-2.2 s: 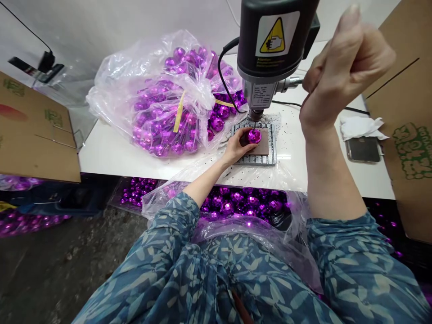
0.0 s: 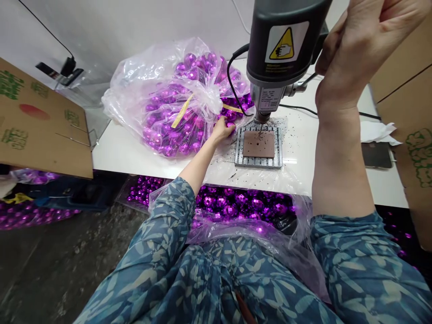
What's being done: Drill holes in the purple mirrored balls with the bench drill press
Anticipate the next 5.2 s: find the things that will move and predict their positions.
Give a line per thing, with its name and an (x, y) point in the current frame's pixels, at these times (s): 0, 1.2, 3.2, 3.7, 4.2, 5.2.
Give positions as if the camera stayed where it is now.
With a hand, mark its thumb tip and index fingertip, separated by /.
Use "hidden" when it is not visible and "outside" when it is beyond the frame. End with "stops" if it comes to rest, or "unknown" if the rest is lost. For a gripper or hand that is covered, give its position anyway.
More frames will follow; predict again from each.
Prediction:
drill press feed lever: (311, 78) (311, 81) (313, 72) (312, 71) (312, 69) (309, 75)
purple mirrored ball: hidden hidden hidden hidden (241, 127) (245, 137)
right hand: outside/(357, 29) outside/(350, 37) outside/(370, 1) unknown

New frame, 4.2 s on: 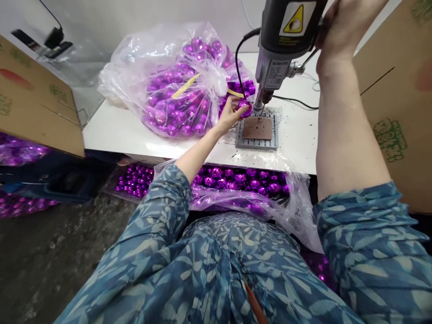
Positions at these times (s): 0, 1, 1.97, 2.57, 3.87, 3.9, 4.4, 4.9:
drill press feed lever: (310, 58) (309, 59) hidden (310, 59) (305, 72) (305, 72) (309, 63) (311, 61)
purple mirrored ball: (245, 109) (247, 119) (254, 118) (260, 123) (261, 123) (261, 123) (261, 123) (228, 183)
left hand: (250, 105)/(246, 101) (243, 114)/(243, 112) (258, 121)/(250, 114) (264, 130)/(258, 118) (265, 131)/(258, 119) (266, 131)/(258, 119) (266, 130)/(258, 119) (244, 144)/(243, 145)
right hand: outside outside/(339, 8) unknown

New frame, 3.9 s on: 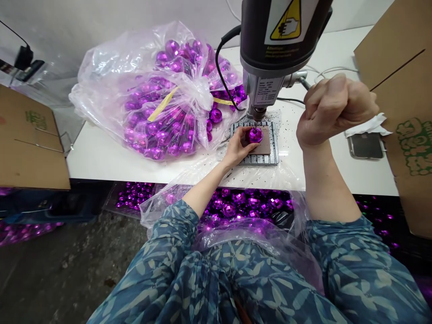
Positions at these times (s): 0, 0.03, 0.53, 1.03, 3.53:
drill press feed lever: (304, 84) (304, 84) (310, 71) (312, 63) (310, 69)
purple mirrored ball: (255, 136) (255, 136) (255, 136) (223, 212) hidden
purple mirrored ball: (215, 116) (215, 116) (215, 116) (215, 116) (255, 136)
left hand: (261, 144)/(252, 130) (261, 144)/(252, 130) (262, 143)/(252, 129) (237, 164)/(236, 164) (258, 144)/(253, 129)
right hand: (338, 74)/(332, 114) (337, 76)/(331, 115) outside/(368, 34) outside outside/(371, 14)

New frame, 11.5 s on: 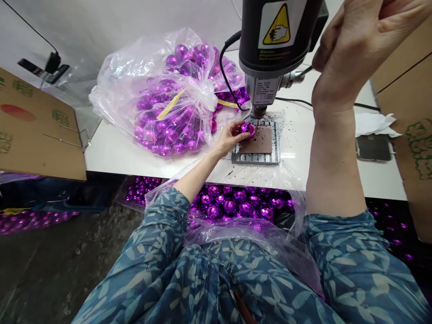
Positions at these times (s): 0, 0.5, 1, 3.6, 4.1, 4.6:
purple mirrored ball: (248, 130) (256, 134) (257, 135) hidden hidden hidden
purple mirrored ball: hidden hidden hidden (239, 127) (250, 132) (257, 135)
left hand: (250, 134)/(246, 123) (260, 144)/(256, 127) (262, 144)/(256, 128) (236, 118)/(240, 123) (254, 135)/(248, 125) (261, 143)/(256, 128)
right hand: outside/(364, 21) outside/(361, 24) outside/(346, 52) outside unknown

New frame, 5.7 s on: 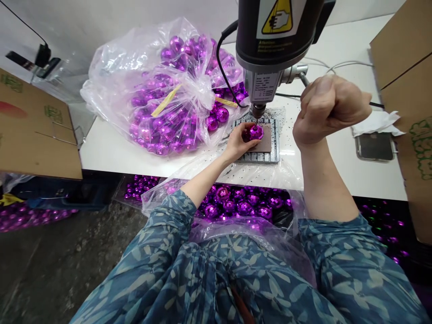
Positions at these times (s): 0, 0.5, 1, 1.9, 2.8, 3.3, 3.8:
drill press feed lever: (304, 80) (307, 69) (311, 60) (310, 61) (308, 67) (306, 71) (304, 78)
purple mirrored ball: (221, 115) (221, 115) (222, 114) (239, 121) (256, 133) stops
left hand: (260, 141)/(256, 125) (261, 140)/(254, 126) (227, 124)/(231, 126) (235, 113)/(239, 115) (259, 139)/(253, 127) stops
right hand: (325, 76)/(318, 111) outside/(357, 39) outside outside unknown

